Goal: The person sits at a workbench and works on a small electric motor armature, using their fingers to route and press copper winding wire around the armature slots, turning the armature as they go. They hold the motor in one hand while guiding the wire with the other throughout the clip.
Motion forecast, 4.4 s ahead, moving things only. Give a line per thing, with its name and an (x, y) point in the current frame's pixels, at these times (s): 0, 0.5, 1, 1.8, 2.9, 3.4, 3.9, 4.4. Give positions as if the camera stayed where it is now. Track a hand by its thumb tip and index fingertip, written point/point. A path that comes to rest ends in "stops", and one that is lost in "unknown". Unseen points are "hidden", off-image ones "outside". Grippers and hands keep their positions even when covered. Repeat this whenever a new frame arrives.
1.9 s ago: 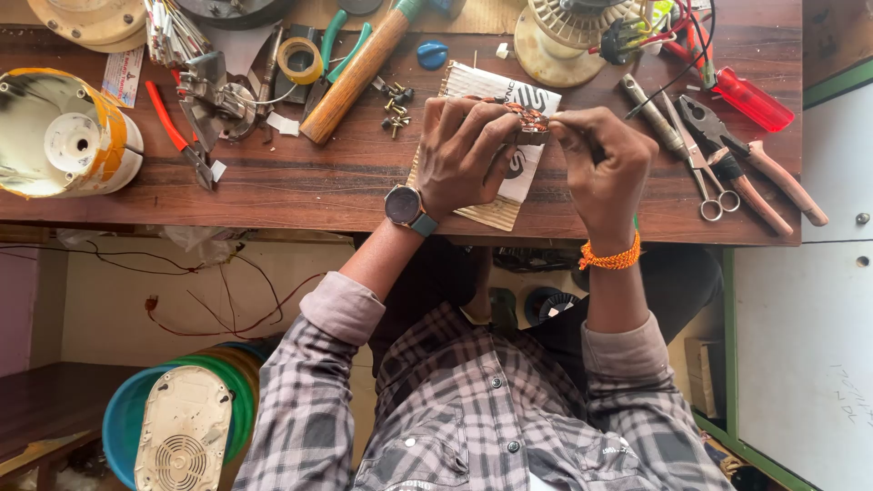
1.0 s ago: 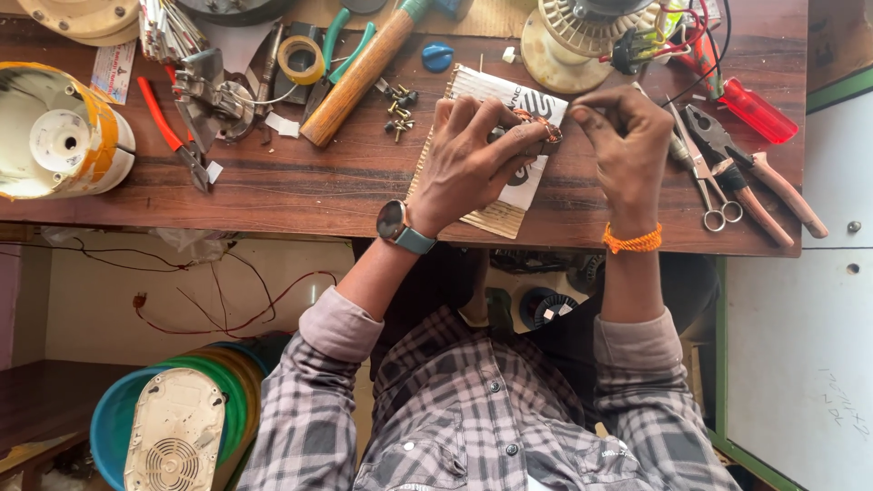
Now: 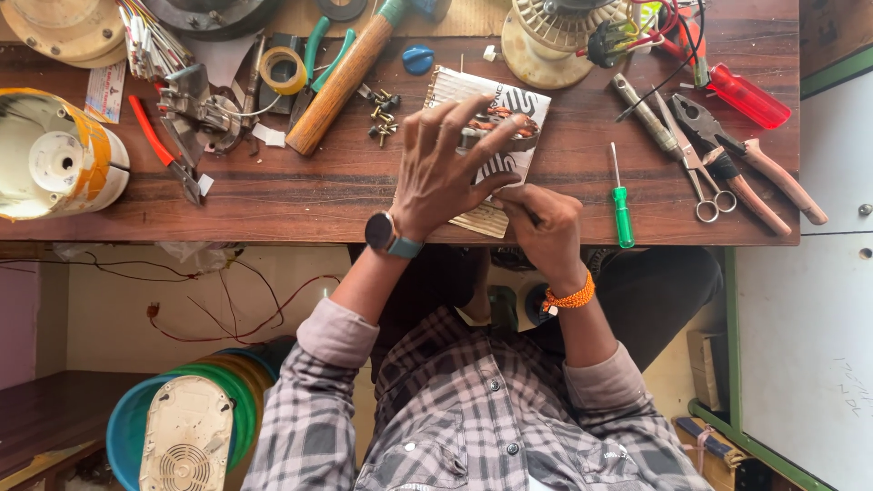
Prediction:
thin copper winding wire: (494, 195) (516, 185) (524, 121) (509, 77) (496, 185) (508, 209) (539, 148) (539, 136)
left hand: (525, 177)/(517, 114) (495, 151)/(485, 122) (500, 150)/(490, 122) (519, 156)/(525, 111) (494, 153)/(498, 105) (521, 165)/(508, 115) (506, 152)/(499, 124) (500, 151)/(495, 123)
right hand: (499, 198)/(498, 195) (524, 182)/(526, 184) (530, 115)/(538, 115) (512, 66)/(517, 65) (504, 187)/(503, 180) (519, 210)/(514, 204) (549, 146)/(556, 141) (551, 130)/(562, 126)

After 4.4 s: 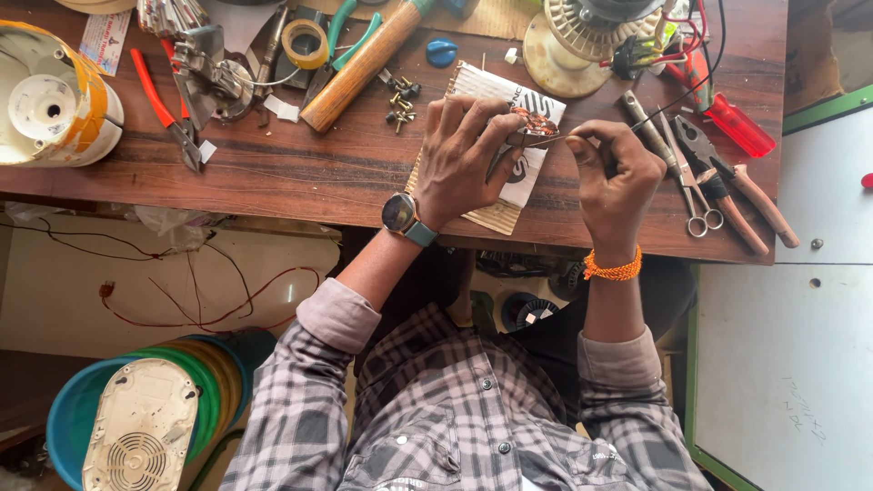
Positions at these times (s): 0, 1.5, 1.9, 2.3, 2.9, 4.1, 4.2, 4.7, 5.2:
thin copper winding wire: (557, 138) (547, 170) (521, 169) (504, 178) (532, 180) (548, 127) (549, 119) (516, 85) (583, 110)
right hand: (569, 134)/(580, 130) (552, 172)/(554, 167) (526, 175)/(524, 164) (508, 183)/(508, 174) (538, 179)/(540, 173) (552, 129)/(563, 123) (552, 115)/(562, 110) (521, 81)/(524, 76) (585, 105)/(593, 101)

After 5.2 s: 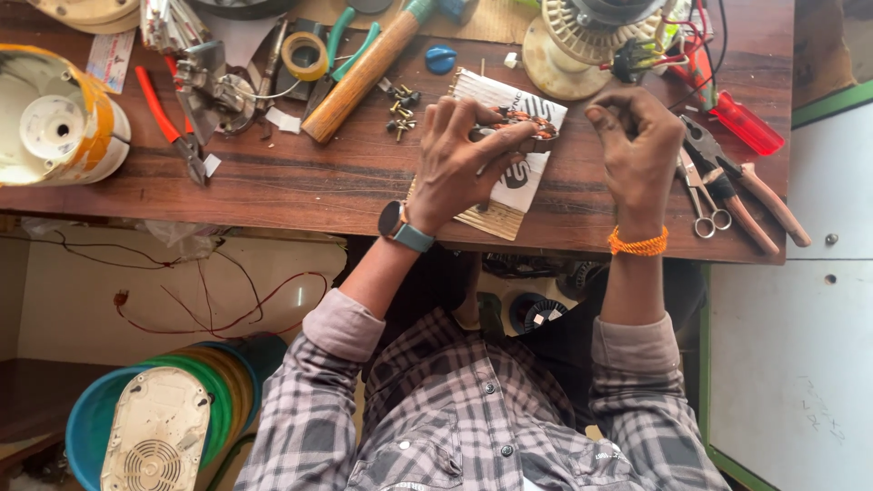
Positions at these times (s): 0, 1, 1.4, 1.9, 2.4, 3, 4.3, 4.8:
thin copper winding wire: (584, 113) (501, 200) (552, 167) (539, 130) (534, 90) (562, 167) (535, 197) (557, 125)
left hand: (523, 158)/(533, 128) (534, 180)/(527, 123) (521, 154)/(513, 125) (523, 153)/(511, 127) (534, 159)/(543, 119) (528, 160)/(529, 127) (522, 155)/(524, 125) (518, 154)/(519, 132)
right hand: (586, 108)/(594, 104) (508, 204)/(510, 193) (557, 166)/(563, 160) (546, 131)/(554, 124) (538, 86)/(540, 79) (565, 164)/(570, 160) (542, 196)/(544, 190) (561, 121)/(571, 118)

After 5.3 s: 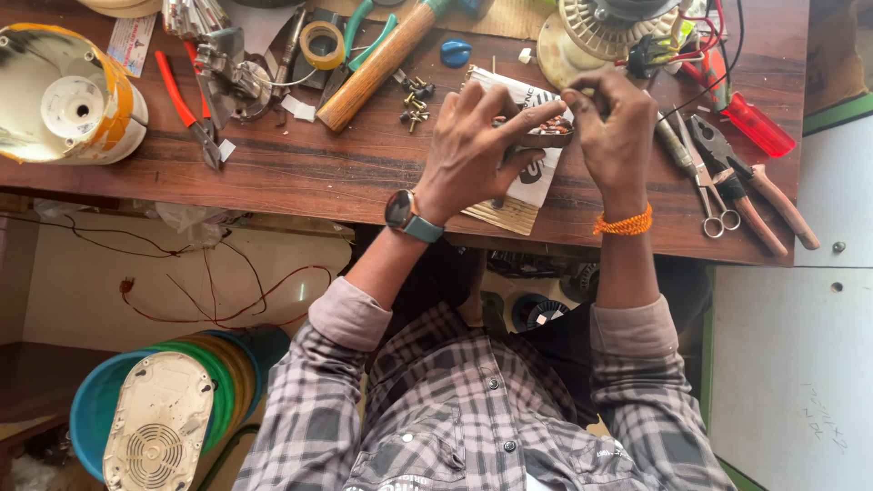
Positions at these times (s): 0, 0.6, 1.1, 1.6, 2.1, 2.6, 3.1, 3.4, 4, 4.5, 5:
thin copper winding wire: (563, 93) (576, 159) (544, 174) (521, 192) (556, 177) (557, 125) (550, 109) (569, 122) (504, 193) (517, 207) (570, 224)
left hand: (543, 156)/(562, 107) (534, 153)/(552, 123) (532, 152)/(545, 118) (547, 174)/(552, 110) (531, 147)/(529, 120) (532, 146)/(531, 120) (539, 152)/(555, 122) (536, 155)/(548, 126) (528, 163)/(540, 124) (537, 155)/(539, 120) unknown
right hand: (570, 91)/(571, 84) (577, 159)/(584, 157) (549, 177)/(547, 167) (525, 196)/(524, 189) (558, 179)/(565, 172) (560, 125)/(569, 117) (556, 110)/(549, 102) (570, 120)/(575, 117) (512, 191)/(512, 189) (522, 207)/(527, 210) (587, 230)/(582, 230)

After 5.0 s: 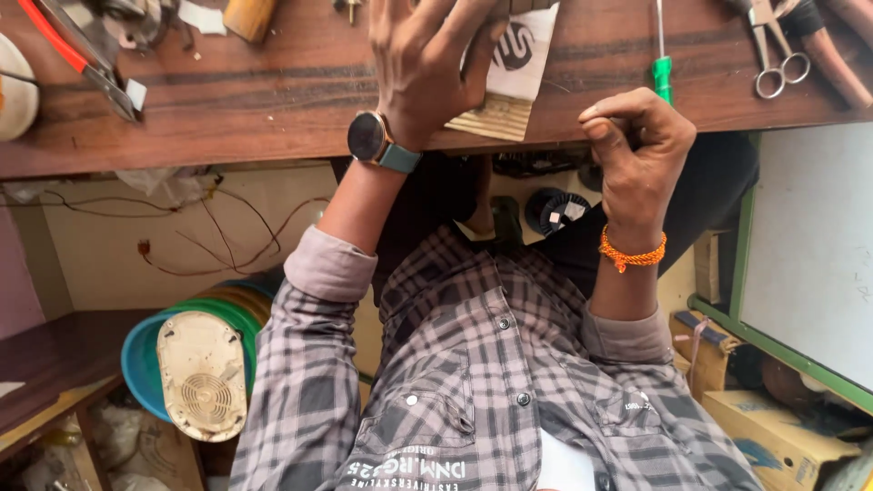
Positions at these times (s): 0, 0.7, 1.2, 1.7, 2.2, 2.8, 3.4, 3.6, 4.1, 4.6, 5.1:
thin copper winding wire: (573, 115) (588, 100) (497, 75) (541, 53) (495, 33) (484, 1) outside outside (509, 125) (499, 121) outside
right hand: (594, 120)/(591, 118) (648, 91)/(616, 80) (502, 78)/(516, 38) (571, 45)/(551, 49) (524, 31)/(503, 22) outside outside outside (532, 122)/(522, 122) (514, 116)/(506, 119) outside

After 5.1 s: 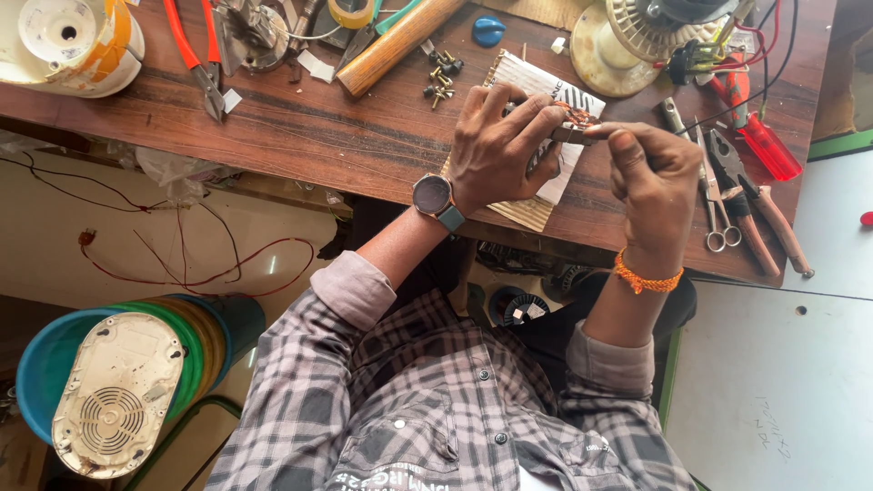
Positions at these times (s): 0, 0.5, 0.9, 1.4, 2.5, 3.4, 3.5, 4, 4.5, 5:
thin copper winding wire: (588, 131) (545, 210) (595, 127) (557, 111) (572, 149) (601, 160) (587, 168) (561, 171) (543, 172) (560, 168)
left hand: (556, 141)/(557, 115) (564, 145)/(555, 115) (564, 144)/(558, 114) (566, 146)/(557, 112) (532, 159)/(558, 121) (554, 162)/(576, 126) (553, 161)/(574, 125) (545, 157)/(568, 123) (545, 156)/(571, 123) (555, 157)/(579, 122)
right hand: (614, 131)/(593, 133) (566, 209)/(559, 205) (628, 134)/(606, 127) (584, 110)/(568, 106) (600, 153)/(579, 154) (625, 164)/(604, 166) (610, 167)/(588, 174) (569, 177)/(562, 169) (550, 178)/(543, 169) (573, 171)/(558, 172)

